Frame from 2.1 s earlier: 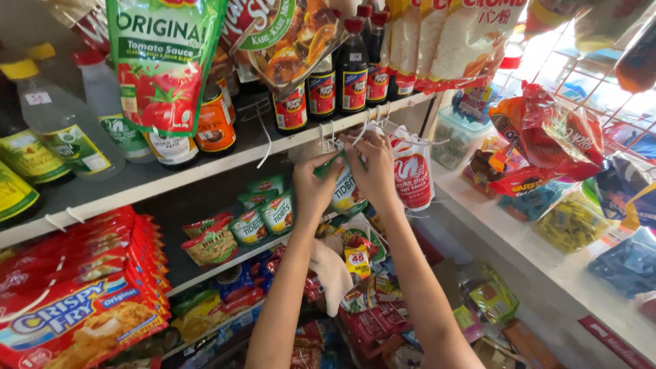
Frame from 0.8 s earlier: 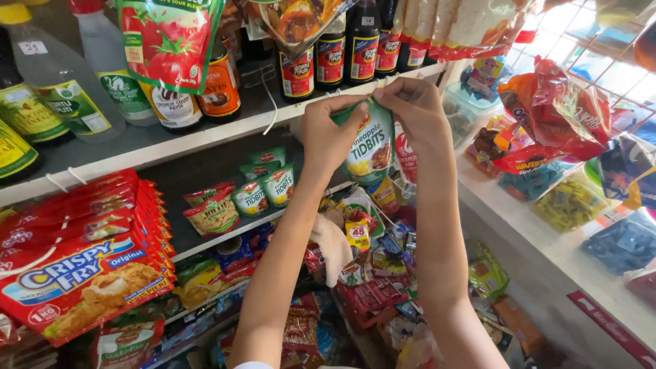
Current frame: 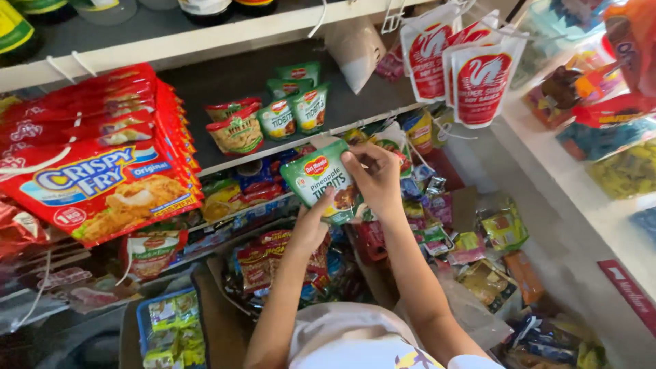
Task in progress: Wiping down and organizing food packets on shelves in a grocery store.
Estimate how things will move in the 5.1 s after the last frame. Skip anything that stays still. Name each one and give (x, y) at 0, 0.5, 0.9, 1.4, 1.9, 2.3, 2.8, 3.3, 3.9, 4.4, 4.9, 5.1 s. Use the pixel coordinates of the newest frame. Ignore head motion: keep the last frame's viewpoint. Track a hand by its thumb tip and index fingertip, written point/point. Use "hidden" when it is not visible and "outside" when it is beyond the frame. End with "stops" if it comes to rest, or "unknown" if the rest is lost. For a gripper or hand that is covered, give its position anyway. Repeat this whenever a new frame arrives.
green pineapple tidbits pouch: (324, 182) (300, 183) (399, 82) (396, 81) (281, 149) (227, 168) (220, 165) (254, 175) (323, 146) (291, 125) (324, 109) (334, 103)
white wire hook: (394, 17) (394, 17) (394, 17) (412, 11) (312, 88) (201, 54) (198, 57) (198, 64) stops
green pineapple tidbits pouch: (310, 109) (310, 109) (310, 109) (310, 109) (310, 109) (310, 109) (310, 109) (310, 109) (310, 109) (313, 104) (351, 92) (363, 89)
left hand: (330, 192)/(332, 176) (299, 191)/(307, 182) (402, 97)/(397, 94) (395, 87)/(388, 79) (282, 161)/(275, 137) (232, 180)/(225, 162) (225, 175)/(218, 159) (257, 180)/(251, 165) (332, 152)/(330, 146) (303, 132)/(287, 127) (329, 117)/(320, 106) (340, 111)/(331, 102)
right hand: (354, 154)/(355, 153) (418, 87)/(414, 86) (450, 37)/(463, 21) (474, 21)/(460, 29) (358, 92)/(352, 96) (209, 55)/(209, 62) (183, 75)/(187, 77) (276, 143)/(271, 128) (345, 131)/(349, 140) (307, 92)/(300, 83) (350, 72)/(346, 66) (368, 69)/(363, 64)

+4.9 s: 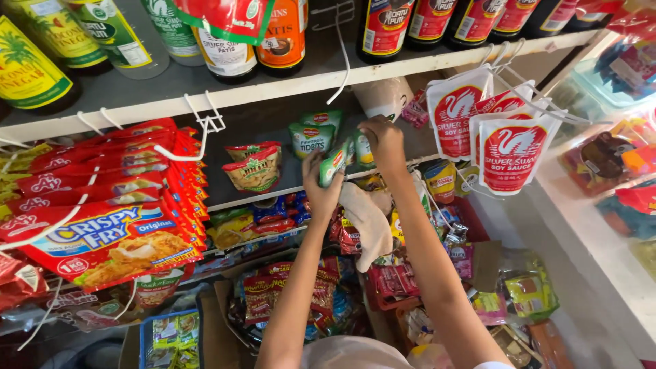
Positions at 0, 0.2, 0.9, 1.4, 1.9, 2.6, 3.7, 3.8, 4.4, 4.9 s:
green pineapple tidbits pouch: (334, 163) (346, 156) (310, 164) (331, 161) (288, 183) (317, 172) (312, 192) (307, 195) (300, 219) (280, 239)
beige cloth: (366, 222) (366, 222) (366, 222) (366, 222) (366, 222) (366, 222) (366, 222) (366, 241) (381, 206) (289, 225)
green pineapple tidbits pouch: (364, 149) (376, 145) (382, 141) stops
green pineapple tidbits pouch: (311, 140) (311, 140) (317, 137) (340, 143) (331, 167) stops
green pineapple tidbits pouch: (322, 120) (322, 120) (322, 120) (322, 120) (322, 120) (338, 120) (327, 135) stops
red and tan Jolly mushroom pouch: (253, 171) (253, 171) (253, 171) (253, 171) (260, 167) (303, 155) stops
red and tan Jolly mushroom pouch: (250, 152) (250, 152) (250, 152) (250, 152) (259, 148) (300, 134) stops
left hand: (338, 171)/(331, 160) (351, 165)/(343, 154) (318, 170)/(311, 164) (335, 166)/(318, 146) (294, 191)/(276, 174) (320, 181)/(305, 164) (312, 196)/(307, 187) (308, 199)/(301, 191) (280, 214)/(297, 203) (285, 246)/(298, 225)
right hand: (363, 130)/(360, 124) (383, 127)/(378, 122) (330, 133)/(333, 126) (358, 141)/(355, 134) (290, 147)/(284, 134) (332, 137)/(334, 133) (345, 191)/(352, 180) (348, 204)/(357, 197) (423, 199)/(411, 193) (285, 258)/(285, 221)

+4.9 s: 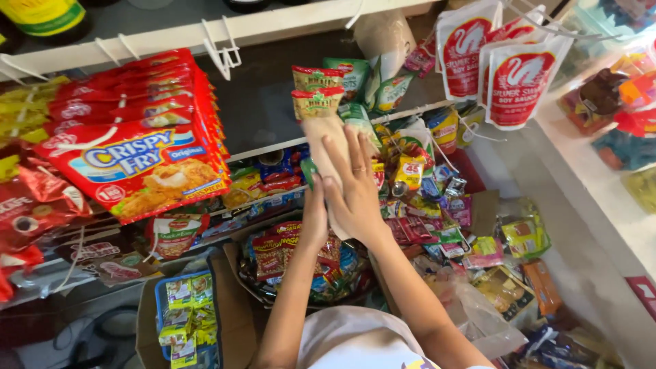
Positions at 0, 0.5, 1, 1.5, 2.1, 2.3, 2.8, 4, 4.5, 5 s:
green pineapple tidbits pouch: (311, 174) (319, 192) (336, 235) (332, 236) (326, 212) (309, 207) (311, 194) (284, 165) (315, 180) (310, 178)
beige cloth: (328, 149) (353, 173) (316, 231) (312, 242) (362, 196) (322, 216) (358, 177) (304, 192) (355, 200) (316, 210)
left hand: (318, 178)/(325, 163) (285, 187)/(314, 175) (372, 270)/(357, 222) (363, 260)/(350, 228) (309, 198)/(327, 207) (312, 195)/(323, 198) (284, 185)/(302, 182) (271, 182)/(301, 166) (292, 172)/(309, 165) (300, 179)/(315, 174)
right hand: (327, 177)/(326, 141) (390, 165)/(384, 147) (335, 197)/(335, 201) (333, 202)/(343, 202) (414, 170)/(391, 146) (324, 187)/(332, 167) (404, 162)/(382, 150) (311, 222)/(309, 198) (379, 195)/(388, 182) (328, 227)/(309, 212)

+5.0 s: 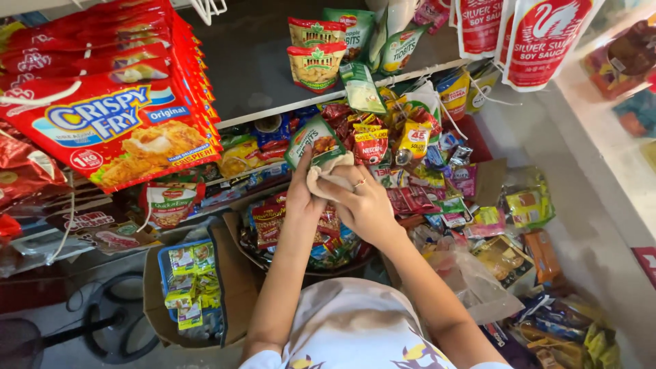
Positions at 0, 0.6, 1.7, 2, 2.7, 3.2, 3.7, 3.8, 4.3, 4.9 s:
green pineapple tidbits pouch: (316, 146) (313, 146) (324, 173) (324, 169) (328, 189) (317, 189) (306, 189) (294, 181) (293, 167) (286, 169)
beige cloth: (330, 174) (337, 170) (362, 172) (394, 154) (374, 164) (312, 161) (345, 193) (342, 182) (311, 173) (298, 172)
left hand: (306, 147)/(321, 141) (306, 144)/(313, 137) (300, 154)/(309, 145) (285, 155)/(317, 127) (275, 165)/(327, 134) (302, 181)/(318, 155) (255, 176)/(307, 135) (235, 175)/(287, 126) (262, 155)/(288, 123) (262, 167)/(290, 133)
right hand: (336, 197)/(317, 180) (347, 193)/(333, 174) (352, 160)/(353, 149) (407, 159)/(399, 143) (384, 142)/(380, 128) (315, 190)/(316, 148) (356, 153)/(338, 153) (371, 150)/(356, 158) (312, 201)/(319, 163) (297, 210)/(300, 154)

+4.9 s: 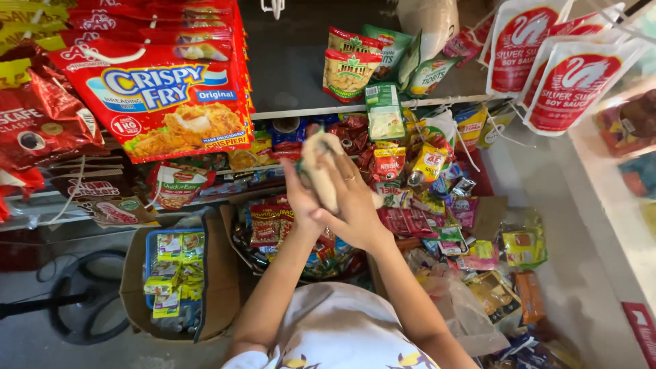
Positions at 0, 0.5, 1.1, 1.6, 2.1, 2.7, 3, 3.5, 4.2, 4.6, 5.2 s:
green pineapple tidbits pouch: (305, 164) (351, 169) (330, 167) (343, 189) (355, 175) (344, 147) (297, 114) (284, 55) (295, 52) (299, 56) (306, 67)
beige cloth: (324, 166) (389, 149) (408, 159) (359, 144) (442, 81) (437, 141) stops
left hand: (284, 158)/(314, 131) (346, 180)/(333, 130) (300, 150)/(326, 130) (318, 171)/(341, 166) (322, 150)/(346, 148) (312, 125)/(329, 142) (264, 113)/(284, 103) (213, 54)/(250, 35) (234, 67)/(219, 31) (242, 75)/(222, 34) (335, 114)/(313, 61)
right hand: (312, 205)/(324, 151) (380, 160)/(378, 159) (429, 171)/(409, 145) (374, 149)/(368, 126) (427, 110)/(440, 101) (370, 124)/(370, 129) (330, 68)/(332, 90) outside/(295, 7) outside/(327, 24) outside/(324, 18) (315, 16)/(328, 39)

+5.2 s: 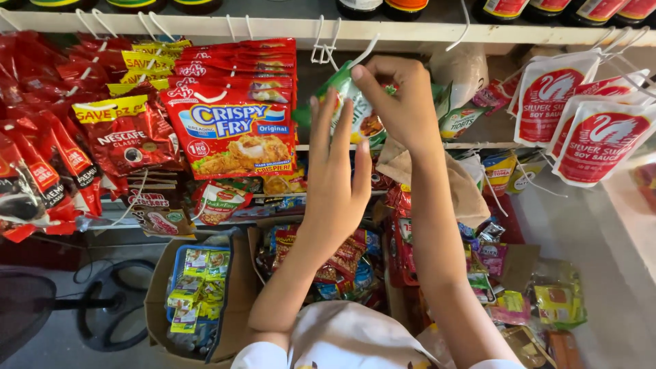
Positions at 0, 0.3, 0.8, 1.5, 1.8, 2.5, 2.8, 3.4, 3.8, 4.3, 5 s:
green pineapple tidbits pouch: (343, 106) (349, 104) (335, 105) (324, 83) (324, 88) (316, 73) (327, 75) stops
beige cloth: (454, 188) (454, 188) (454, 188) (454, 188) (454, 188) (454, 188) (454, 188) (454, 188) (450, 173) (456, 168) (409, 144)
green pineapple tidbits pouch: hidden hidden hidden hidden hidden hidden (430, 131) (444, 123) (440, 124) (384, 154) (377, 187)
left hand: (365, 145)/(353, 102) (362, 125)/(345, 78) (359, 124)/(331, 79) (356, 120)/(335, 71) (355, 110)/(337, 63) (351, 117)/(342, 70) (418, 137)/(427, 117) (443, 130)/(439, 115) (444, 136)/(446, 119) (366, 149)/(382, 149) (358, 183)/(383, 180)
right hand: (358, 68)/(365, 86) (358, 72)/(361, 81) (344, 72)/(346, 77) (349, 73)/(353, 64) (354, 87)/(339, 59) (365, 104)/(352, 76) (437, 133)/(437, 121) (452, 113)/(455, 113) (464, 130)/(459, 129) (466, 176)/(471, 174) (424, 155)/(434, 144)

